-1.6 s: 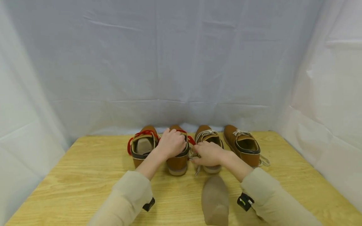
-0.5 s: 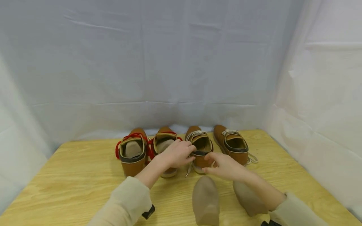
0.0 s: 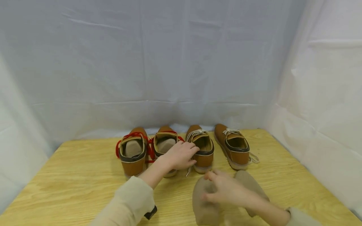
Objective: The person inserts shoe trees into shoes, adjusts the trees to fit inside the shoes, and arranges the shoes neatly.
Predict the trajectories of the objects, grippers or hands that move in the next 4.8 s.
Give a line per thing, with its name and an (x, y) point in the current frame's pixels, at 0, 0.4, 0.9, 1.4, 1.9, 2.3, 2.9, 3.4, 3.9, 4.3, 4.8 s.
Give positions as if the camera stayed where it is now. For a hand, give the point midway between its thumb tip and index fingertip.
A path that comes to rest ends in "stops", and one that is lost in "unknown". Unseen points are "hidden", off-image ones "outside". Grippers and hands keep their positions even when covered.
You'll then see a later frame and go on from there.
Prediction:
beige foam shoe tree: (205, 200) (203, 199) (203, 198) (202, 196) (202, 195) (202, 194) (202, 194) (203, 193) (204, 190) (205, 189) (212, 185)
right hand: (196, 185) (194, 205) (196, 207) (199, 205) (199, 204) (199, 204) (198, 204) (202, 201) (202, 194) (204, 194) (210, 183)

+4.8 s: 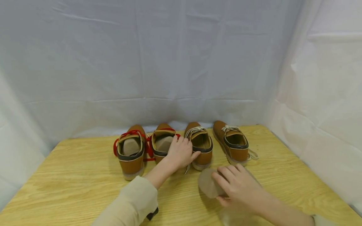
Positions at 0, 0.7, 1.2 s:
beige foam shoe tree: (210, 183) (220, 161) (220, 147)
right hand: (209, 182) (219, 159) (219, 145)

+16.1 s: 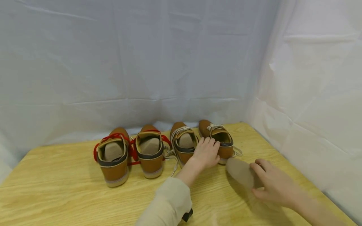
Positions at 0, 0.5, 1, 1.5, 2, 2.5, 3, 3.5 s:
beige foam shoe tree: (243, 173) (249, 155) (241, 143) (235, 142) (230, 140) (227, 139) (225, 138) (224, 137)
right hand: (244, 175) (248, 155) (242, 144) (236, 141) (231, 139) (225, 137) stops

